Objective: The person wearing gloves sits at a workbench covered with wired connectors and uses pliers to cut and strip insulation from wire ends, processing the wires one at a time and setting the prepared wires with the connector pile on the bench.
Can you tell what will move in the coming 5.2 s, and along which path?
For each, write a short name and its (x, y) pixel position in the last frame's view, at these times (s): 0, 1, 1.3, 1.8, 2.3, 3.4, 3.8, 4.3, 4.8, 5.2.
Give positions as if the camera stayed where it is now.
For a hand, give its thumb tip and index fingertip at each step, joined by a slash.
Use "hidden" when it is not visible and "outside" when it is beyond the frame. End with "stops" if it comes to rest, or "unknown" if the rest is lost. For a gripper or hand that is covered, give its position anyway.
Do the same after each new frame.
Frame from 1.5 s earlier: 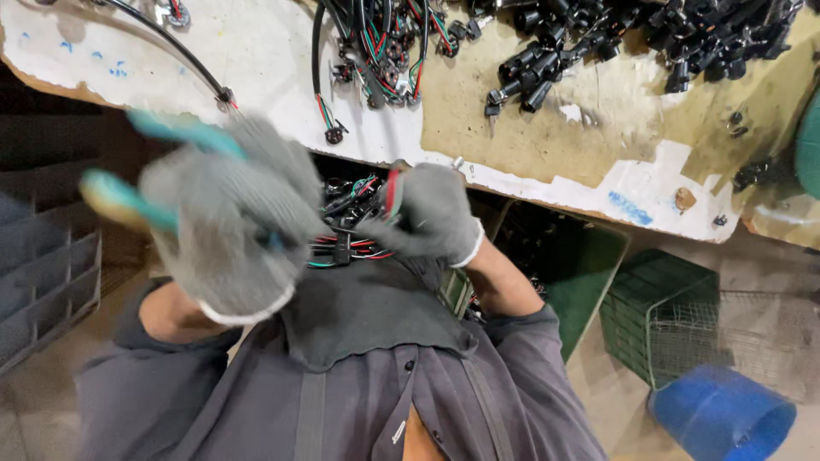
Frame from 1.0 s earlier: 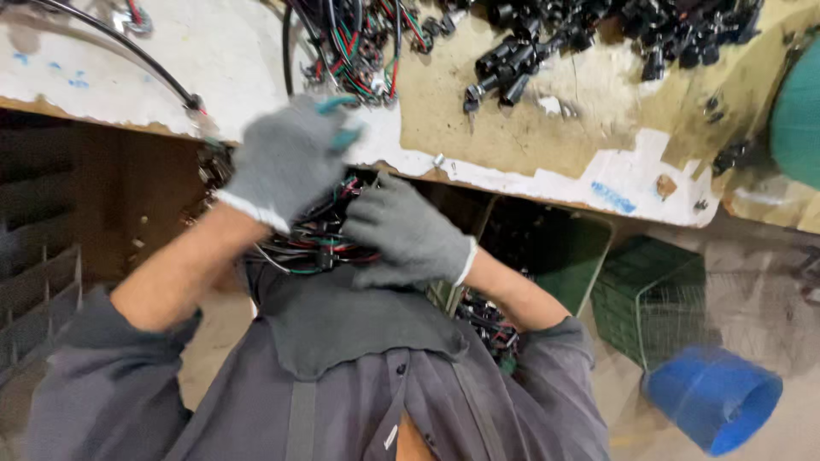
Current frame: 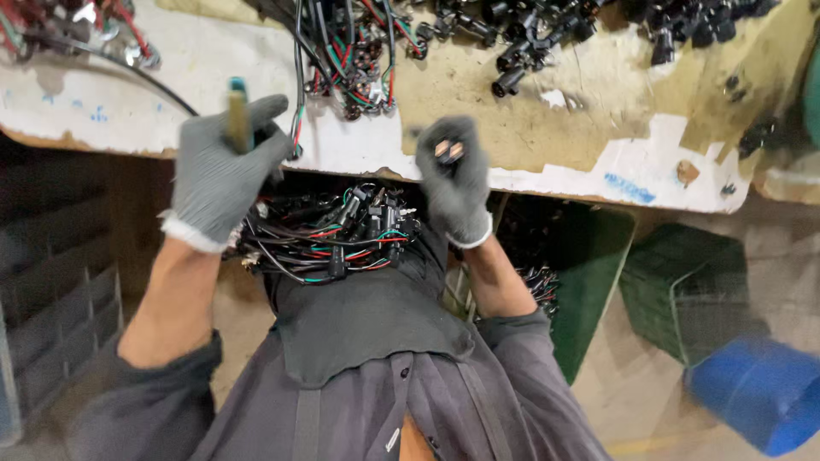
teal-handled pliers: (238, 118) (343, 199) (354, 172) (355, 185) (320, 261) (304, 134) (274, 126) (339, 168) (389, 268) (267, 84)
black cable with colored wires: (300, 77) (374, 150) (380, 137) (372, 146) (328, 160) hidden hidden hidden hidden hidden
black cable with colored wires: hidden hidden hidden hidden hidden (353, 85) (319, 92) (391, 130) (287, 199) hidden
black key switch housing: (448, 152) (400, 232) (395, 221) (399, 227) hidden hidden hidden hidden hidden hidden
black key switch housing: hidden hidden hidden hidden hidden (522, 79) (429, 159) (407, 206) hidden hidden
left hand: (291, 144)/(284, 108) (388, 231)/(378, 216) (395, 204)/(385, 184) (377, 224)/(370, 212) (382, 296)/(382, 271) (287, 147)/(301, 135) (295, 151)/(310, 129) (354, 195)/(358, 171) (396, 220)/(393, 207) (300, 95)/(285, 90)
right hand: (422, 150)/(433, 136) (376, 269)/(375, 194) (371, 244)/(376, 207) (372, 260)/(386, 201) (372, 247)/(373, 230) (487, 56)/(501, 52) (396, 150)/(420, 143) (372, 229)/(384, 176) (366, 285)/(364, 247) (495, 78)/(496, 66)

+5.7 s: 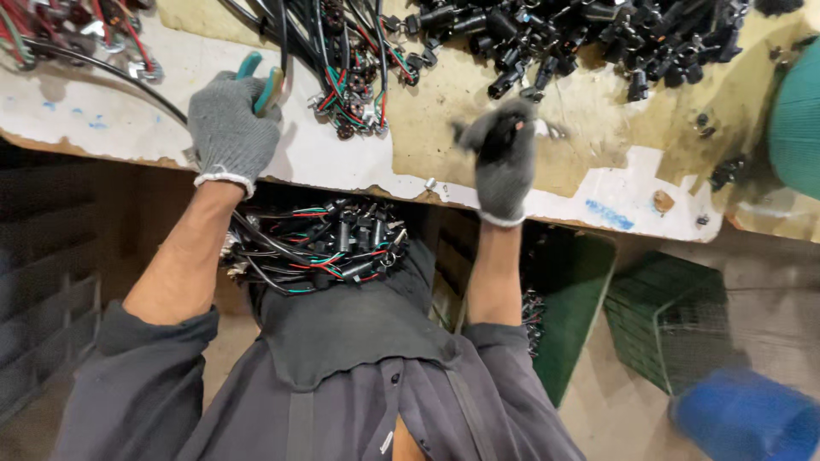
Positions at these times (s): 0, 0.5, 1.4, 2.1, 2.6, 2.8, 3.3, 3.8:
teal-handled pliers: (258, 85) (329, 182) (309, 257) (299, 125) (255, 103) (278, 144) (222, 167) (340, 214)
black cable with colored wires: (283, 41) (387, 129) (374, 161) hidden hidden hidden hidden hidden
black cable with colored wires: hidden hidden hidden (307, 77) (301, 65) (356, 144) (383, 140) (236, 198)
black key switch housing: (502, 133) (387, 223) hidden hidden hidden hidden hidden hidden
black key switch housing: hidden hidden hidden hidden (443, 160) (394, 207) (376, 231) hidden
left hand: (277, 102)/(268, 86) (365, 210)/(370, 177) (385, 309)/(389, 303) (323, 151)/(308, 138) (307, 133)/(302, 119) (334, 185)/(336, 164) (310, 222)/(307, 184) (369, 257)/(373, 229)
right hand: (521, 136)/(499, 120) (362, 255)/(371, 193) (364, 264)/(367, 246) (513, 83)/(502, 58) (424, 148)/(436, 139) (364, 221)/(385, 186) (340, 251)/(358, 213) (348, 307)/(349, 272)

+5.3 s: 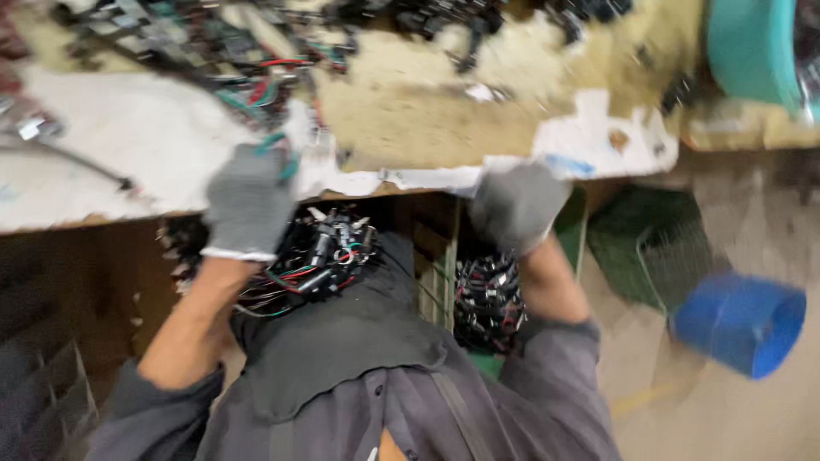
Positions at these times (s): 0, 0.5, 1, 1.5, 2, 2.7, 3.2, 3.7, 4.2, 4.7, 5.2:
teal-handled pliers: (278, 156) (268, 157) (263, 150) (202, 165) (17, 275) (174, 134) (120, 146) (210, 153) (231, 141) (274, 204) (237, 277)
black cable with colored wires: hidden (207, 91) (195, 76) (271, 140) (282, 155) (254, 221) (255, 281) hidden hidden hidden hidden
black cable with colored wires: hidden hidden hidden hidden hidden (156, 88) (151, 80) (209, 86) (206, 84) (296, 137) (251, 175)
black key switch housing: hidden hidden hidden (356, 198) (332, 237) hidden hidden hidden hidden hidden hidden
black key switch housing: hidden hidden hidden hidden hidden hidden hidden hidden (382, 158) (347, 229) hidden
left hand: (296, 155)/(287, 148) (270, 162)/(271, 148) (270, 162)/(271, 152) (278, 197)/(279, 169) (163, 272)/(149, 236) (204, 137)/(180, 148) (177, 159)/(144, 157) (233, 171)/(225, 159) (254, 164)/(226, 132) (316, 231)/(306, 190) (333, 322)/(342, 306)
right hand: (507, 151)/(512, 146) (458, 36)/(465, 10) (337, 1)/outside (320, 198)/(340, 172) (301, 258)/(319, 226) (316, 313)/(302, 279) (337, 236)/(310, 219) unknown

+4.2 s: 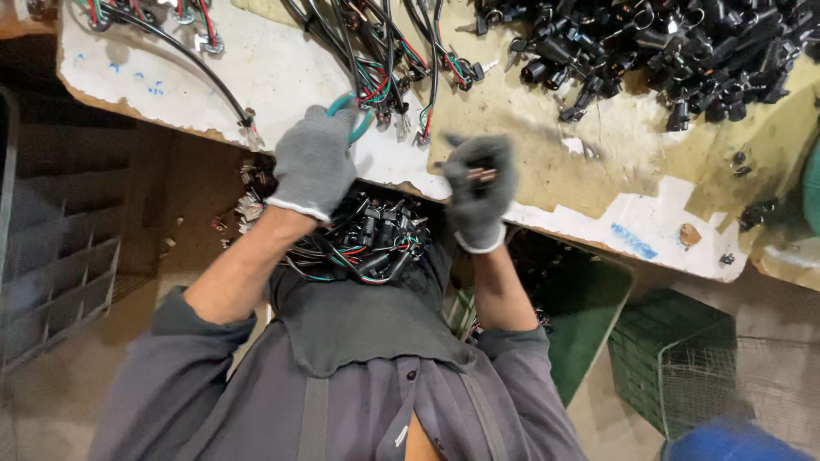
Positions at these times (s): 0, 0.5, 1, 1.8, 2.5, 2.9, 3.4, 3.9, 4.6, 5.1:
teal-handled pliers: (348, 118) (375, 183) (326, 234) (365, 149) (344, 119) (389, 169) (405, 322) (372, 147) (352, 145) (383, 182)
black cable with colored wires: (350, 64) (415, 133) (355, 152) hidden hidden hidden hidden hidden hidden hidden
black cable with colored wires: hidden hidden hidden (393, 110) (396, 94) (430, 134) (346, 180) hidden hidden hidden
black cable with colored wires: (433, 70) (433, 70) (433, 70) (433, 70) (433, 70) (433, 70) (433, 70) (423, 109) (439, 113) (414, 131)
black key switch housing: (480, 177) (423, 228) hidden hidden hidden hidden hidden hidden hidden hidden
black key switch housing: hidden hidden hidden hidden hidden hidden hidden (562, 89) (431, 200) (424, 226)
left hand: (359, 144)/(347, 109) (402, 219)/(407, 180) (390, 304)/(406, 293) (371, 169)/(356, 159) (388, 154)/(384, 147) (408, 199)/(409, 181) (409, 348)/(413, 337) (379, 166)/(380, 151) (398, 177)/(411, 140) (408, 210)/(417, 176)
right hand: (450, 152)/(464, 150) (396, 256)/(412, 194) (371, 270)/(388, 240) (532, 63)/(535, 59) (395, 218)/(420, 193) (399, 247)/(408, 190) (377, 298)/(371, 255) (543, 66)/(573, 63) (395, 224)/(420, 177) (399, 233)/(417, 206)

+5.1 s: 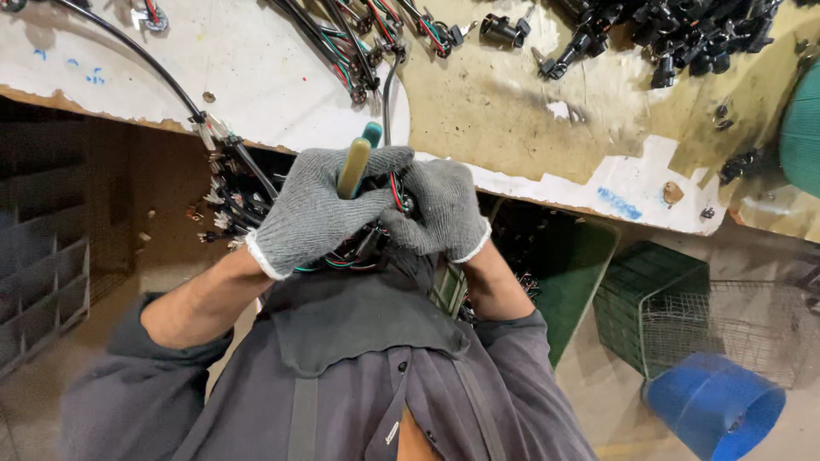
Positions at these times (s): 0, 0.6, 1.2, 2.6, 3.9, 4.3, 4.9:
teal-handled pliers: (359, 163) (378, 161) (373, 171) (410, 402) (330, 107) (272, 109) (302, 93)
black cable with colored wires: (387, 109) (409, 112) (417, 122) (307, 186) hidden hidden hidden
left hand: (388, 191)/(395, 154) (395, 198)/(409, 156) (399, 209)/(413, 169) (413, 386)/(439, 359) (353, 143)/(331, 132) (306, 127)/(300, 107) (324, 119)/(317, 87)
right hand: (381, 215)/(398, 185) (382, 220)/(390, 176) (382, 222)/(395, 179) (367, 267)/(372, 235) unknown

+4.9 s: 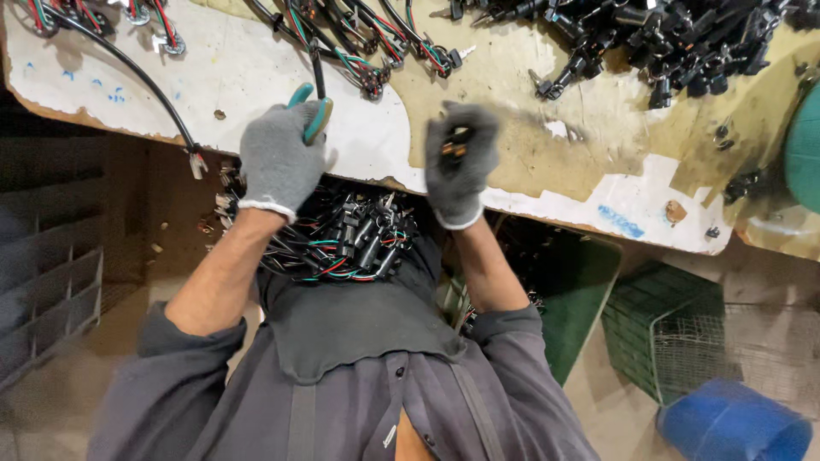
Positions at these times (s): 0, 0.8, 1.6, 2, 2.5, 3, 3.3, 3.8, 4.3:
teal-handled pliers: (307, 111) (161, 158) (266, 41) (324, 127) (323, 133) (364, 176) (189, 168) (377, 53) (276, 109)
black cable with colored wires: (318, 70) (411, 139) (304, 247) hidden hidden hidden hidden hidden hidden
black cable with colored wires: hidden hidden (305, 17) (364, 79) (366, 86) (420, 130) (421, 145) (297, 260) hidden
black key switch housing: (454, 151) (401, 227) hidden hidden hidden hidden hidden hidden hidden
black key switch housing: (561, 79) (561, 79) (561, 79) (574, 85) (544, 130) (412, 213) (399, 232) hidden hidden
left hand: (328, 136)/(322, 105) (346, 218)/(348, 197) (309, 61)/(292, 77) (322, 139)/(326, 130) (337, 144)/(342, 127) (403, 196)/(411, 166) (356, 232)/(351, 229) (407, 79)/(379, 90) (314, 121)/(296, 121)
right hand: (438, 117)/(456, 114) (359, 243)/(380, 210) (374, 291)/(376, 274) (540, 74)/(566, 69) (513, 109)/(527, 105) (375, 246)/(393, 182) (374, 235)/(389, 210) (363, 295)/(370, 249) (421, 236)/(434, 206)

